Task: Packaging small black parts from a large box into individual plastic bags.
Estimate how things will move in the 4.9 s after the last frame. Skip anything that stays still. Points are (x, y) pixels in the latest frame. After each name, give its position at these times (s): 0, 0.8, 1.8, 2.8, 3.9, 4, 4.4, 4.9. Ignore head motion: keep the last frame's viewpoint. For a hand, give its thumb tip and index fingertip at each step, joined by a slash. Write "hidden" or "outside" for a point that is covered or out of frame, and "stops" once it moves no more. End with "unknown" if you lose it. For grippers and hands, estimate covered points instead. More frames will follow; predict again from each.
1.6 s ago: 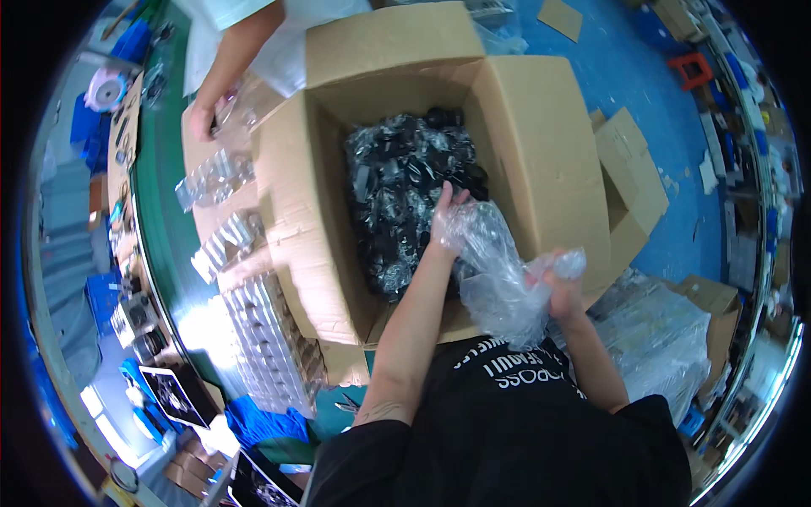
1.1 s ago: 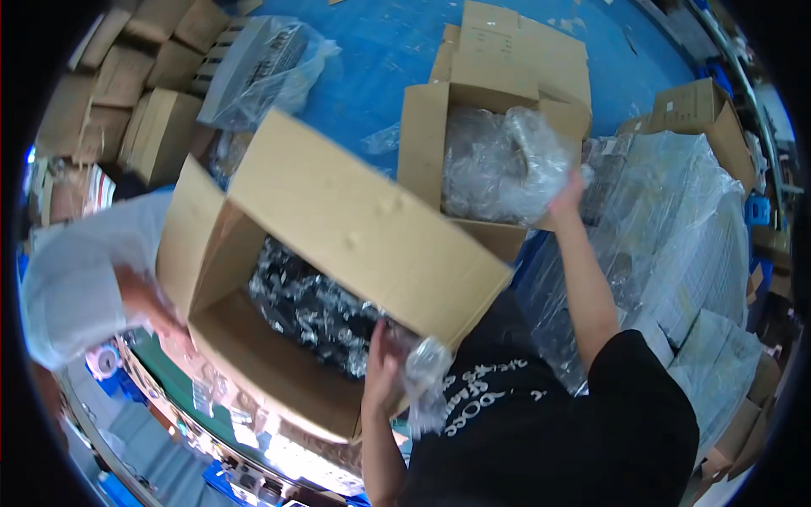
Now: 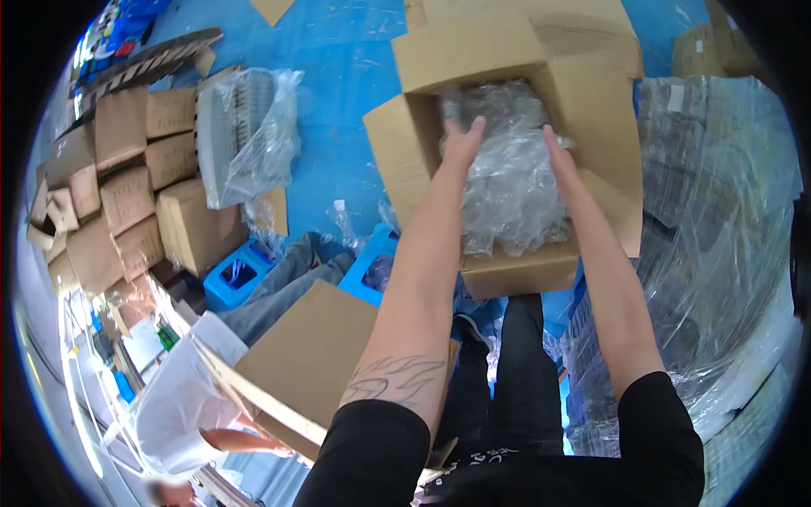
bunch of clear plastic bags: (509, 184) (324, 450) stops
crumpled clear plastic bags: hidden hidden hidden (377, 369) (358, 428) (357, 429) (353, 418) (292, 429)
left hand: (479, 125)/(446, 125) (408, 437)/(407, 435) (388, 386)/(411, 374) (378, 380)/(380, 373) (351, 432)/(353, 425) (348, 439)/(349, 432) (363, 436)/(359, 426) (392, 405)/(390, 394)
right hand: (539, 129)/(536, 150) (382, 463)/(380, 453) (399, 368)/(417, 347) (398, 386)/(391, 366) (334, 411)/(343, 406) (339, 407)/(344, 404) (346, 408)/(346, 410) (309, 440)/(311, 437)

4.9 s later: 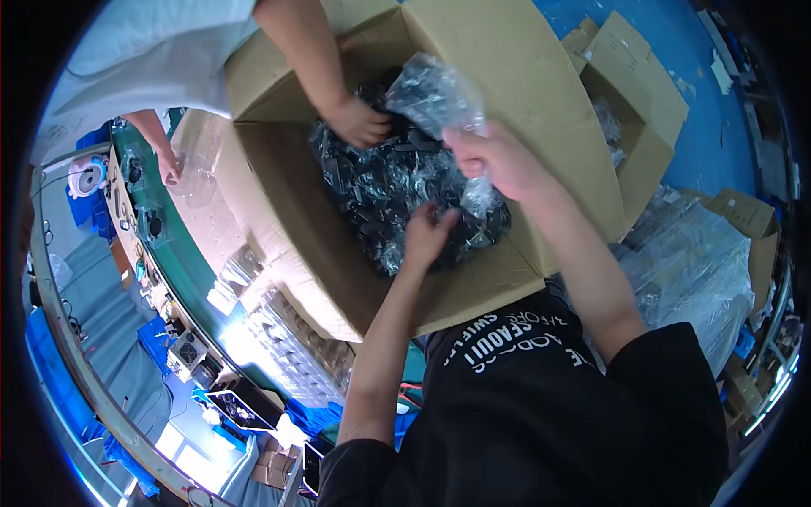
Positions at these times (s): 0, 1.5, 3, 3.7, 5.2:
crumpled clear plastic bags: (444, 114) (485, 208) (468, 237) (568, 218) (480, 242)
black part in clear bag: hidden (401, 202) (430, 177) hidden hidden
black part in clear bag: hidden hidden hidden (443, 183) (435, 222)
left hand: (445, 215)/(436, 208) (414, 204)/(417, 196) (412, 193)/(446, 195) (451, 192)/(436, 186) (378, 186)/(408, 191)
right hand: (453, 143)/(447, 146) (466, 219)/(471, 233) (454, 213)/(459, 228) (569, 237)/(548, 218) (476, 261)/(465, 253)

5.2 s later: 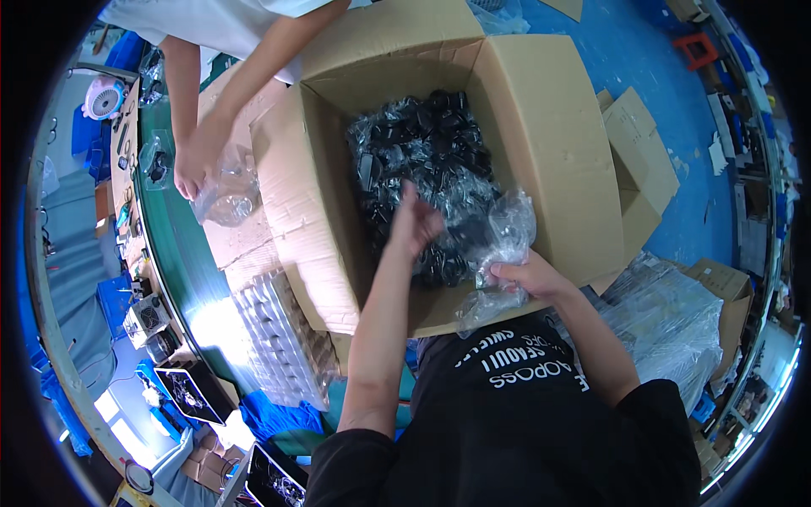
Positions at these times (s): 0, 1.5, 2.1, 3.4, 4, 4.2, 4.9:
crumpled clear plastic bags: (504, 253) (558, 263) (503, 229) (601, 257) (508, 246) (515, 237) (512, 250)
black part in clear bag: hidden hidden hidden (476, 209) (456, 241) (457, 238) (456, 220)
left hand: (409, 188)/(432, 202) (467, 195)/(467, 204) (437, 189)/(446, 194) (490, 227)/(489, 224) (384, 176)/(401, 186) (409, 178)/(425, 190) (382, 166)/(396, 169)
right hand: (497, 270)/(487, 262) (534, 288)/(530, 276) (493, 240)/(501, 242) (590, 277)/(586, 256) (486, 249)/(486, 248) (496, 252)/(495, 240) (499, 251)/(494, 252)

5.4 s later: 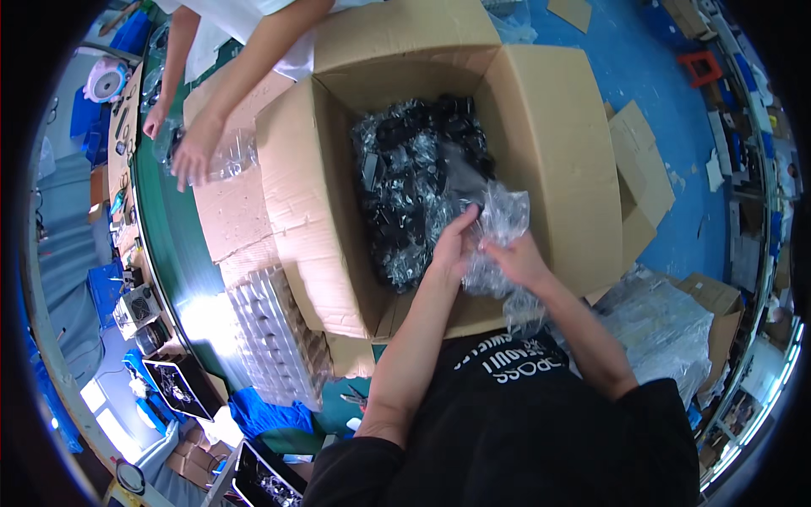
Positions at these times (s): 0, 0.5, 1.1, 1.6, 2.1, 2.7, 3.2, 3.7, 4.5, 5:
crumpled clear plastic bags: (502, 241) (500, 260) (490, 280) (494, 263) (494, 273) (491, 282) (490, 293) (500, 267) (487, 283) (505, 245)
black part in clear bag: (465, 190) (461, 190) (447, 233) (470, 218) (463, 220) (470, 225) (464, 208) hidden hidden hidden
left hand: (460, 206)/(492, 214) (482, 224)/(487, 216) (470, 282)/(458, 279) (453, 210)/(479, 215) (488, 238)/(487, 249) (463, 197)/(482, 206) (458, 175)/(472, 189) (424, 191)/(396, 179) (479, 268)/(480, 252) (415, 195)/(404, 196)
right hand: (494, 243)/(488, 236) (492, 260)/(491, 253) (471, 241)/(458, 245) (486, 241)/(479, 249) (491, 261)/(483, 257) (491, 282)/(483, 275) (496, 296)/(493, 290) (501, 261)/(501, 249) (466, 232)/(453, 237) (501, 227)/(486, 210)

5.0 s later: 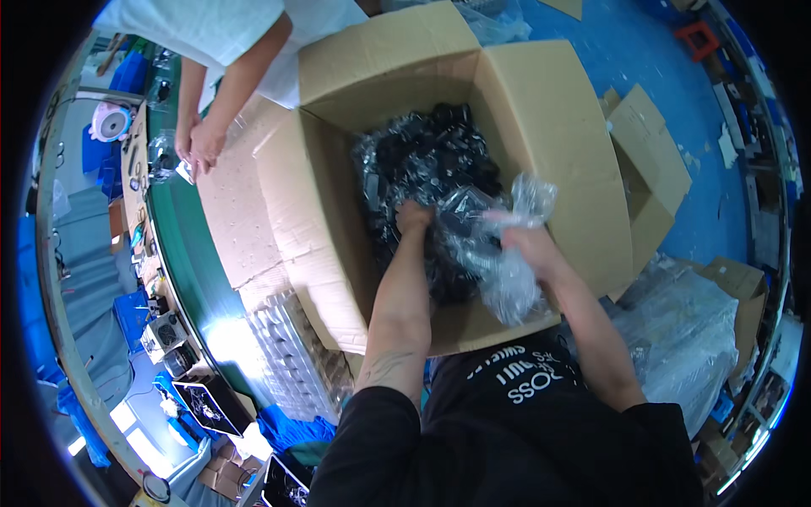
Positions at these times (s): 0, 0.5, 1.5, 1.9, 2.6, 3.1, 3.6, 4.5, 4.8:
crumpled clear plastic bags: (517, 253) (498, 217) (658, 250) (604, 203) (643, 198) stops
black part in clear bag: (466, 215) (455, 159) hidden hidden hidden hidden hidden hidden hidden
crumpled clear plastic bags: hidden hidden hidden hidden (471, 240) (441, 247) (432, 214) (507, 227) (502, 213)
left hand: (429, 206)/(419, 207) (432, 208)/(430, 209) (429, 201)/(442, 218) (428, 244)/(430, 263) (479, 301)/(480, 293) (415, 235)/(427, 226) (387, 207)/(391, 202) (456, 212)/(456, 214) (410, 205)/(423, 206)
right hand: (510, 236)/(495, 219) (492, 200)/(474, 181) (688, 255)/(677, 243) (625, 197)/(617, 207) (493, 237)/(460, 255) (463, 271)/(461, 270) (481, 233)/(480, 229) (523, 229)/(509, 242) (503, 222)/(489, 238)

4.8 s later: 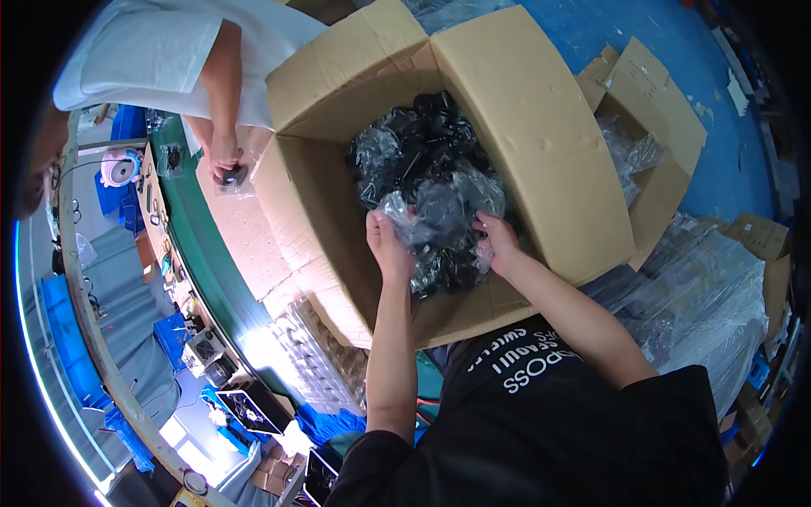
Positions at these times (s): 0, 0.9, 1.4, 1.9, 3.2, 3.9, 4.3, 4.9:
crumpled clear plastic bags: (482, 203) (459, 229) (434, 181) (455, 148) (411, 115) (464, 99) (483, 139) (514, 228)
black part in clear bag: (432, 213) (413, 203) hidden hidden hidden hidden hidden hidden
black part in clear bag: hidden hidden (423, 220) (445, 193) (428, 142) hidden hidden hidden
left hand: (385, 215)/(398, 213) (400, 207)/(404, 193) (402, 196)/(417, 195) (422, 187)/(437, 198) (396, 195)/(401, 196) (413, 147)/(443, 139) (452, 185)/(492, 174) (471, 147)/(484, 154)
right hand: (483, 212)/(473, 230) (489, 258)/(484, 246) (485, 206)/(483, 198) (475, 200)/(482, 208) (456, 121)/(462, 123) (468, 111)/(462, 122) (506, 173)/(494, 175) (528, 261)/(519, 258)

